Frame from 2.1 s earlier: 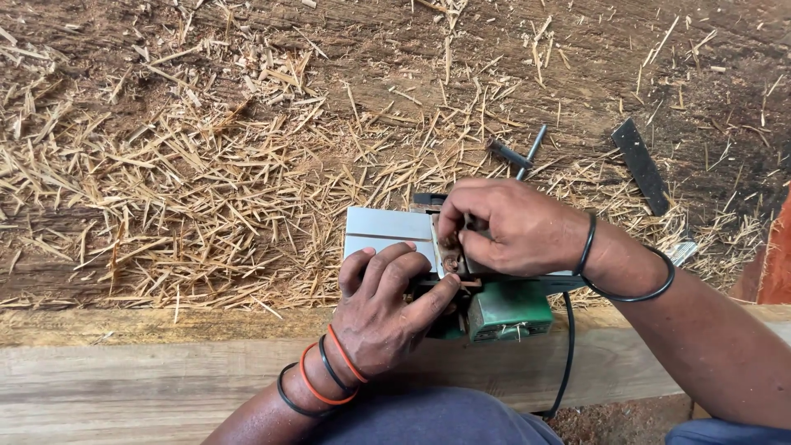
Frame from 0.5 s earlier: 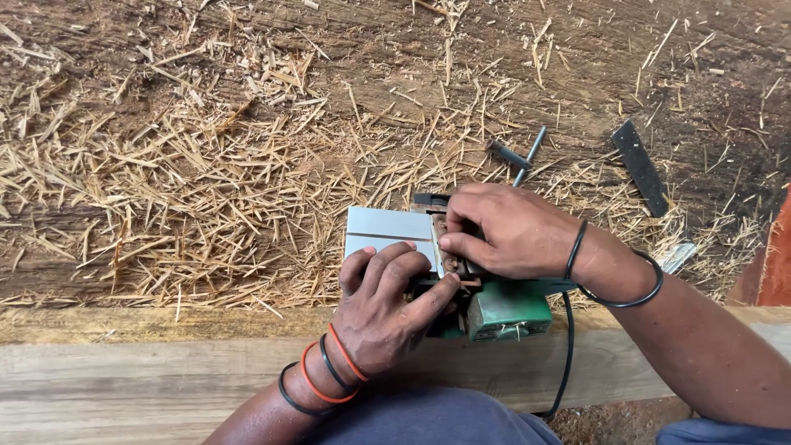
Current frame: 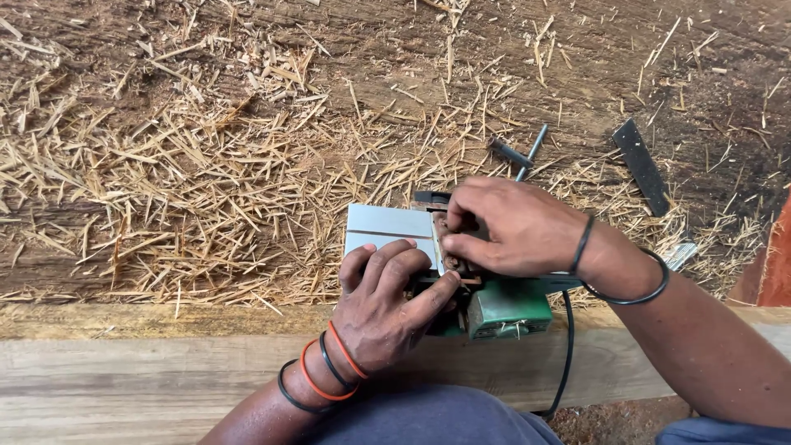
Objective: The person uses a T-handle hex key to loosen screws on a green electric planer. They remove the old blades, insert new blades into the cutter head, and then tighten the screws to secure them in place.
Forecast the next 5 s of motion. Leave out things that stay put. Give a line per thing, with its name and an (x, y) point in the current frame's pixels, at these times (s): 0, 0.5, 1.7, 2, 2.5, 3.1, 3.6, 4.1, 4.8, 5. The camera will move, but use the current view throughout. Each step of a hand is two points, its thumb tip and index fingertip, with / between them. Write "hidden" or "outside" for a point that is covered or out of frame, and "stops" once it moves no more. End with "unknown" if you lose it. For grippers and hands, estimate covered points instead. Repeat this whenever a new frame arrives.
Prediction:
right hand: (467, 243)/(454, 231) (473, 235)/(447, 238) (470, 242)/(446, 231) (471, 238)/(450, 226) (476, 236)/(449, 237) (477, 241)/(451, 234) (452, 238)/(461, 238) (453, 240)/(457, 237) (450, 256)/(446, 225) (453, 245)/(455, 239)

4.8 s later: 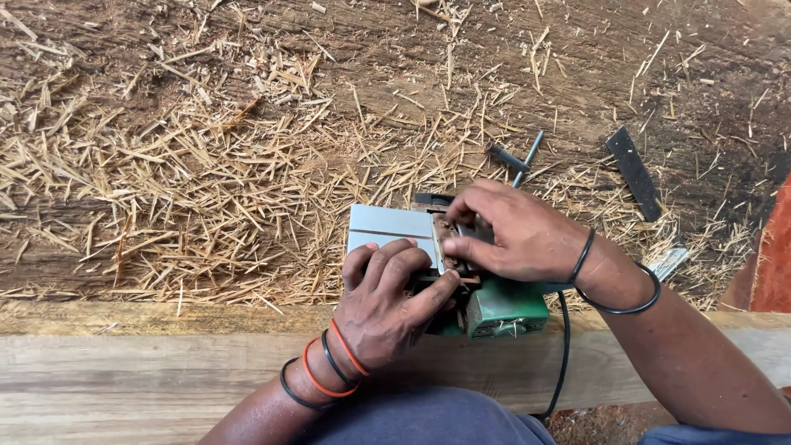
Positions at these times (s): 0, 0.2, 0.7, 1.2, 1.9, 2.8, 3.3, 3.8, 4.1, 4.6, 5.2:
green electric planer: (460, 263) (459, 263) (461, 262) (457, 258) (457, 258) (452, 256) (441, 258) (437, 259) (437, 259) (454, 260) (496, 258)
dark notched planer blade: hidden hidden hidden hidden (452, 238) (452, 238) (452, 238) (449, 239) (448, 241) (463, 247) (537, 302)
left hand: (442, 300)/(455, 273) (444, 298)/(455, 272) (440, 300)/(454, 274) (445, 296)/(448, 266) (448, 297)/(442, 270) (430, 293)/(411, 211) (424, 286)/(405, 207) (413, 282)/(400, 203) (406, 279)/(398, 210) (402, 280)/(401, 206) (476, 341)/(518, 234)
right hand: (452, 254)/(447, 224) (454, 243)/(456, 237) (539, 167)/(537, 159) (471, 286)/(459, 244) (466, 313)/(460, 260) (459, 342)/(455, 260) (466, 315)/(463, 231) (463, 313)/(464, 228) (463, 315)/(462, 233) (468, 310)/(463, 230) (492, 299)/(477, 284)

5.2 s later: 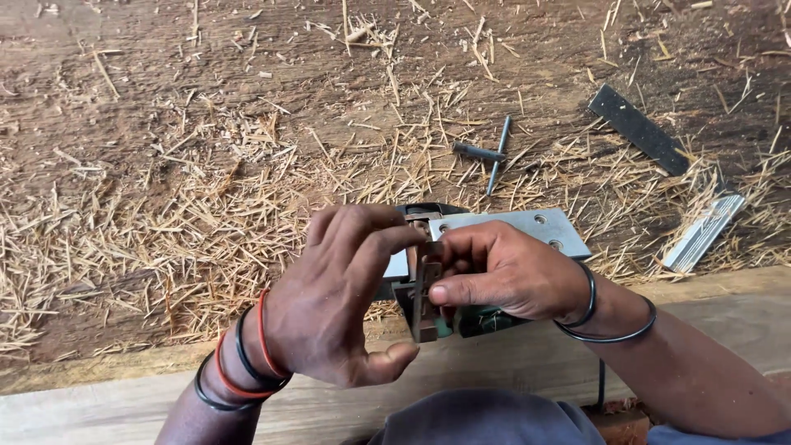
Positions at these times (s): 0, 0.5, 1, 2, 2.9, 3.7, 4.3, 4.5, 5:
dark notched planer blade: (423, 297) (457, 288) (471, 311) (460, 327) (421, 361) (596, 171) (579, 167) (578, 165) (567, 181)
left hand: (408, 340)/(416, 235) (357, 369)/(319, 214) (361, 332)/(354, 262) (424, 345)/(431, 285) (430, 328)/(436, 274) (397, 313)/(383, 267) (392, 306)/(416, 270) (395, 303)/(412, 272) (398, 304)/(407, 276)
right hand: (439, 299)/(429, 287) (469, 296)/(455, 280) (479, 321)/(478, 303) (463, 343)/(458, 324) (438, 357)/(438, 339) (594, 170)/(604, 174) (574, 175)/(577, 184) (570, 176)/(575, 183) (569, 184)/(579, 184)

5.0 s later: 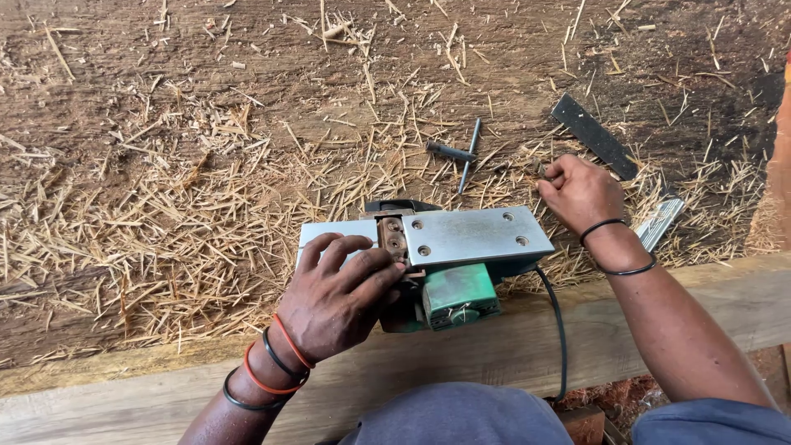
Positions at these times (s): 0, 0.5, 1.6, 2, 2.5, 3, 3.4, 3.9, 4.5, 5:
green electric planer: (421, 257) (423, 256) (421, 254) (420, 254) (421, 255) (422, 253) (420, 250) (423, 244) stops
right hand: (547, 180)/(556, 180) (546, 188)/(555, 181) (444, 244)/(455, 223) (442, 244)/(452, 220) (444, 241)/(453, 218) (465, 210)/(468, 195) (484, 157)/(475, 140) (424, 266)/(393, 227) (421, 299)/(391, 234) (422, 304)/(390, 237)

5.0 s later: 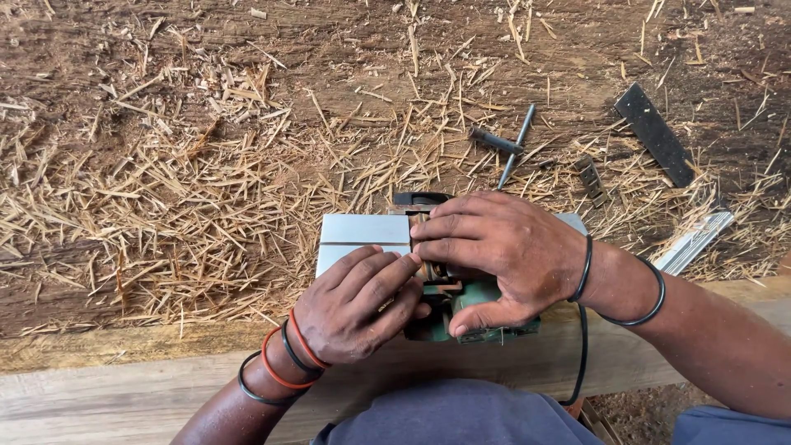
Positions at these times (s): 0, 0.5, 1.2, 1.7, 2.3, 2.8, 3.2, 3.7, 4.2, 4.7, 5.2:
metal T-handle hex key: (508, 146) (508, 146) (506, 150) (533, 140) (467, 190) (464, 184) (465, 182) (454, 189) stops
left hand: (422, 304)/(418, 279) (422, 306)/(417, 280) (413, 301)/(441, 267) (417, 295)/(432, 272) (427, 302)/(429, 276) stops
right hand: (450, 333)/(420, 251) (456, 342)/(421, 254) (509, 166)/(506, 134) (538, 146)/(509, 128) (445, 192)/(465, 208) (445, 191)/(465, 197) (446, 188)/(460, 190) (435, 189)/(454, 188) (431, 201)/(445, 186) (433, 192)/(443, 182) (439, 207)/(456, 188)

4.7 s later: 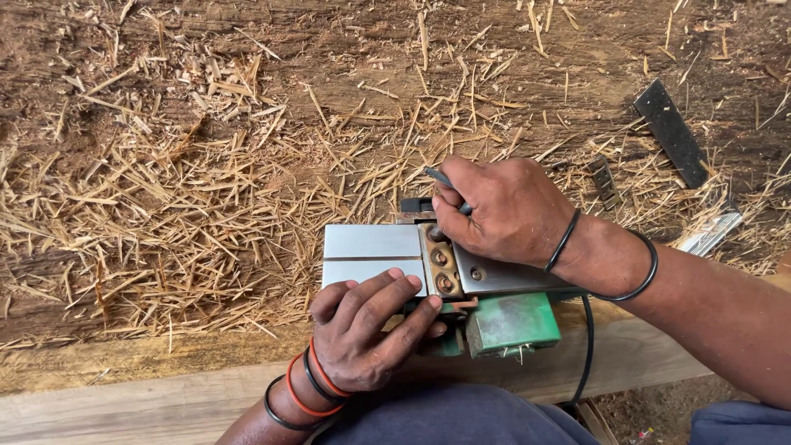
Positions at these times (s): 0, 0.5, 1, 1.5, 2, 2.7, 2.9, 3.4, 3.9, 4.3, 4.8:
green electric planer: (466, 272) (470, 278) (467, 281) (468, 280) (466, 281) (452, 279) (454, 276) (457, 282) (450, 282) (452, 274) (452, 275)
metal T-handle hex key: (462, 204) (470, 206) (496, 227) (487, 227) (470, 228) (467, 220) (476, 242) (483, 242) (466, 261) (466, 265) (484, 249)
left hand: (439, 314)/(439, 293) (441, 322)/(443, 299) (439, 330)/(442, 302) (438, 331)/(442, 299) (436, 327)/(441, 296) (421, 325)/(425, 297) (416, 327)/(430, 297) (416, 329)/(434, 298) (413, 320)/(430, 295) stops
right hand: (442, 201)/(453, 190) (449, 218)/(469, 199) (459, 233)/(486, 236) (459, 229)/(472, 225) (450, 234)/(465, 217) (447, 222)/(455, 213) (451, 243)/(468, 235) (462, 248)/(479, 245) (453, 242)/(465, 241) (455, 287)/(446, 267) (501, 257)/(463, 256)

